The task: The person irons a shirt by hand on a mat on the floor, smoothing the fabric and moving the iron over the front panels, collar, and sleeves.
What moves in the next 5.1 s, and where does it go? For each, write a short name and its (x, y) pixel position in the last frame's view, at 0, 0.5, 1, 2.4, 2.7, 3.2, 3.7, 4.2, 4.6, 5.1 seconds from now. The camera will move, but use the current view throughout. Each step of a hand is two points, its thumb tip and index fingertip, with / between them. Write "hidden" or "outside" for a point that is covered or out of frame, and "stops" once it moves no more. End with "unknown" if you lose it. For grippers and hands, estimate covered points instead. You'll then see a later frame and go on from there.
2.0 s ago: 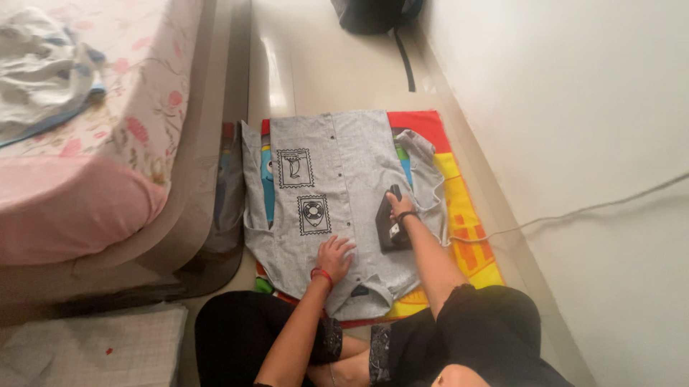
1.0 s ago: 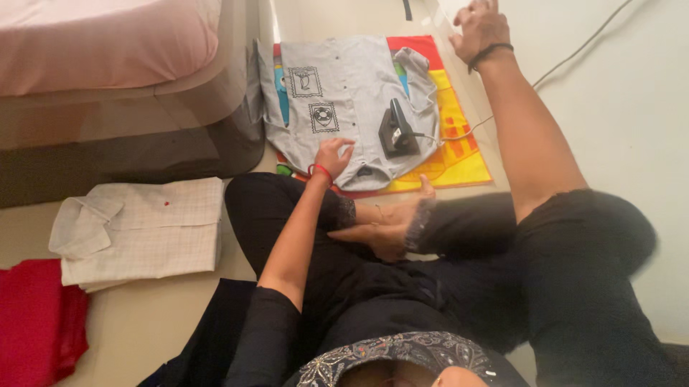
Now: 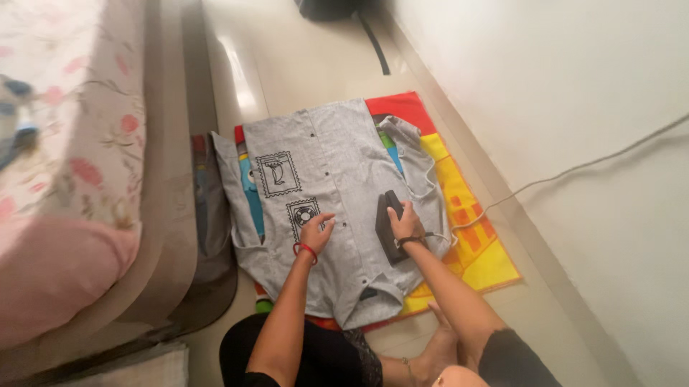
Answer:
black clothes iron: (392, 228) (385, 186) (381, 153) (372, 186) (357, 152) (347, 130) (359, 182) (358, 191) (340, 153) (338, 139)
left hand: (334, 222)/(333, 216) (325, 229)/(309, 213) (310, 225)/(298, 214) (318, 225)/(309, 210) (309, 220)/(306, 213) (310, 221)/(307, 214) (321, 231)/(312, 210) stops
right hand: (389, 208)/(403, 202) (382, 167)/(396, 162) (375, 134)/(384, 134) (366, 168)/(371, 173) (351, 133)/(358, 141) (341, 112)/(347, 118) (349, 163)/(358, 170) (347, 173)/(356, 181) (330, 135)/(338, 142) (326, 125)/(331, 127)

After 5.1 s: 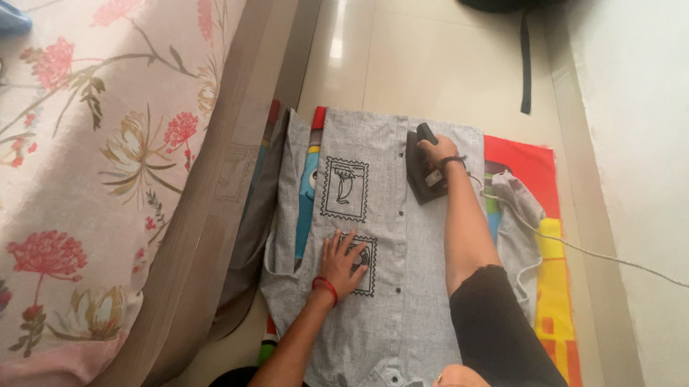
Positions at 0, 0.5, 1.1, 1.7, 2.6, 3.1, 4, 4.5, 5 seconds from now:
black clothes iron: (425, 164) (429, 151) (461, 178) (452, 289) (453, 154) (444, 187) (368, 277) (344, 285) (345, 275)
left hand: (365, 267)/(365, 243) (365, 262)/(366, 244) (365, 271)/(363, 247) (362, 274)/(362, 248) (361, 284)/(367, 272) (348, 278)/(359, 264) (327, 254)/(333, 239) (328, 257)/(330, 247) outside
right hand: (420, 144)/(424, 146) (432, 124)/(442, 128) (471, 154)/(472, 166) (455, 265)/(458, 275) (460, 125)/(463, 136) (448, 161)/(454, 171) (368, 253)/(376, 256) (347, 260)/(352, 266) (343, 249)/(355, 249)

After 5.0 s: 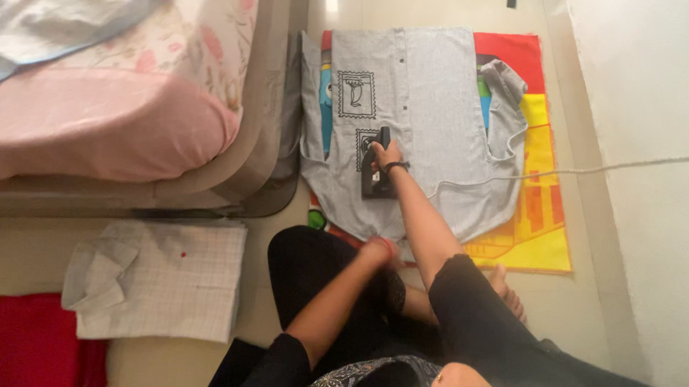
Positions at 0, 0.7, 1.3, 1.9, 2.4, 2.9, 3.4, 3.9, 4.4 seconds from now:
black clothes iron: (377, 166) (383, 176) (374, 177) (365, 202) (364, 196) (360, 201) (352, 201) stops
left hand: (393, 262)/(391, 258) (393, 267)/(386, 259) (350, 232)/(347, 230) (326, 223)/(321, 218) (322, 222)/(319, 219) (321, 226)/(322, 232) (320, 221)/(323, 227) (325, 204)/(315, 205) (311, 211)/(306, 209)
right hand: (372, 142)/(382, 144) (379, 149)/(384, 155) (377, 148)/(383, 153) (369, 174)/(377, 178) (367, 169)/(374, 172) (362, 175)/(369, 177) (350, 176)/(355, 179) stops

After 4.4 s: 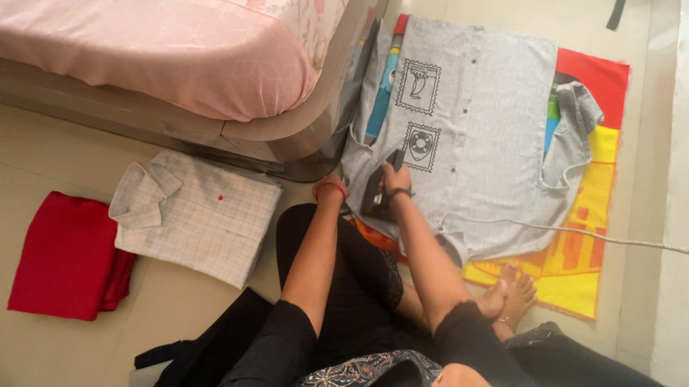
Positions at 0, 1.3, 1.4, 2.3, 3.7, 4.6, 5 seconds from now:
black clothes iron: (382, 187) (386, 166) (388, 156) (384, 191) (417, 169) (428, 130) (431, 110)
left hand: (342, 190)/(338, 188) (363, 155)/(361, 144) (360, 150)/(362, 145) (372, 125)/(371, 113) (391, 145)/(394, 140) stops
right hand: (385, 163)/(389, 167) (383, 143)/(390, 150) (387, 132)/(393, 138) (380, 168)/(384, 176) (434, 141)/(433, 150) (445, 100)/(443, 111) (452, 78)/(448, 90)

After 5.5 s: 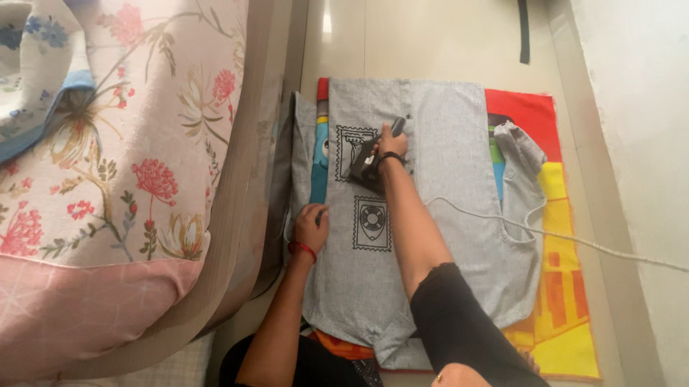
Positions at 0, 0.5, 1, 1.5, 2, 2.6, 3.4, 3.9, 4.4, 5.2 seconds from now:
black clothes iron: (372, 158) (373, 154) (385, 117) (376, 129) (352, 193) (343, 124) (378, 137) (377, 114) (346, 123) (377, 118)
left hand: (325, 213)/(327, 207) (323, 218)/(327, 205) (328, 223)/(332, 218) (348, 221)/(347, 202) (326, 208)/(316, 189) (337, 223)/(338, 203) (346, 222)/(344, 206) (351, 222)/(347, 208) (359, 230)/(357, 213) (360, 237)/(358, 218)
right hand: (385, 122)/(385, 133) (380, 118)/(381, 130) (389, 81)/(391, 92) (368, 98)/(375, 111) (342, 165)/(347, 174) (335, 94)/(340, 107) (383, 102)/(382, 116) (385, 80)/(387, 90) (335, 93)/(340, 104) (395, 80)/(393, 97)

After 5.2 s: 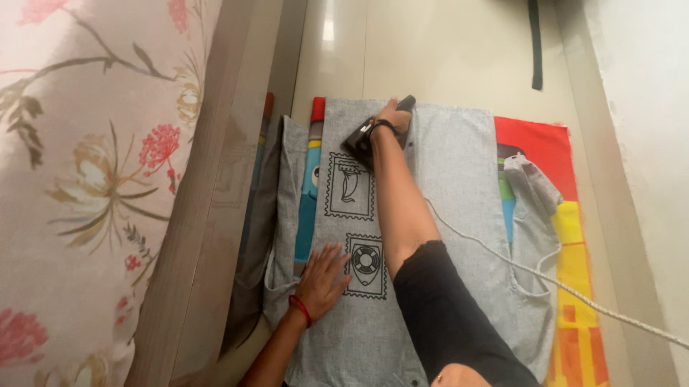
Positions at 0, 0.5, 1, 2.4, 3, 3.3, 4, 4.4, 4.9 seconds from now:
black clothes iron: (374, 135) (370, 128) (338, 156) (362, 239) (358, 271) (324, 353) (328, 233) (351, 316) (405, 319)
left hand: (349, 276)/(349, 253) (347, 274)/(346, 250) (303, 245)/(300, 225) (279, 256)/(296, 228) (265, 253)/(291, 221) (261, 256)/(290, 223) (256, 257)/(286, 224) (274, 265)/(294, 234) (319, 285)/(320, 274)
right hand: (395, 96)/(392, 113) (377, 87)/(377, 102) (330, 121)/(335, 133) (360, 206)/(367, 217) (354, 239)/(359, 250) (318, 326)/(326, 328) (321, 200)/(327, 210) (327, 298)/(339, 298) (396, 295)/(401, 295)

